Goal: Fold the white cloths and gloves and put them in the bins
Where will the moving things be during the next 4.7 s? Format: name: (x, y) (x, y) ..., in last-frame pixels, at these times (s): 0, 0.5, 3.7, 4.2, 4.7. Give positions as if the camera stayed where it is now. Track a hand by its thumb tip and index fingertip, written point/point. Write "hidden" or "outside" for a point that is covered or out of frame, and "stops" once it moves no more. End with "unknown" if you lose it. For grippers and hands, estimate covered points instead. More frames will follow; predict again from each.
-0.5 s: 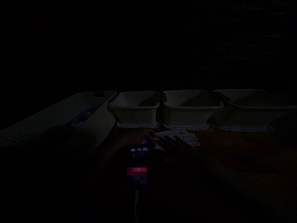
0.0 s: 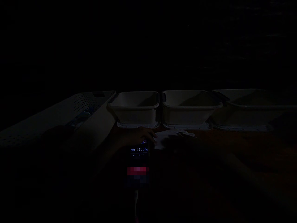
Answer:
right hand: (173, 150)/(166, 142) (184, 144)/(181, 142) (185, 140)/(183, 135) unknown

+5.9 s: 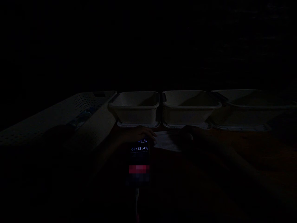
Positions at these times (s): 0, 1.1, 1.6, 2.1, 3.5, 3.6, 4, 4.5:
right hand: (183, 136)/(182, 131) (192, 139)/(189, 139) (188, 138)/(186, 133) unknown

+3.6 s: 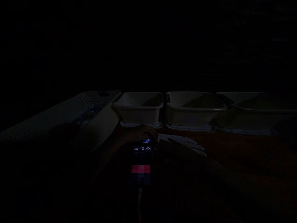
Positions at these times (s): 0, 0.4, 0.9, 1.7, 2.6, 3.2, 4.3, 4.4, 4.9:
right hand: (167, 163)/(156, 147) (168, 167)/(157, 151) (169, 155)/(161, 139) (167, 154)/(160, 139) (168, 155)/(159, 140) stops

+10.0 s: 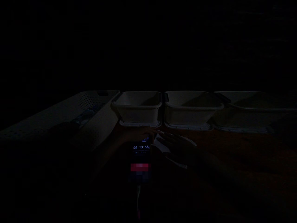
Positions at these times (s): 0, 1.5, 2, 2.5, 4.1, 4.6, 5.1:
white glove: (174, 148) (173, 148) (173, 148) (173, 147) (172, 142) stops

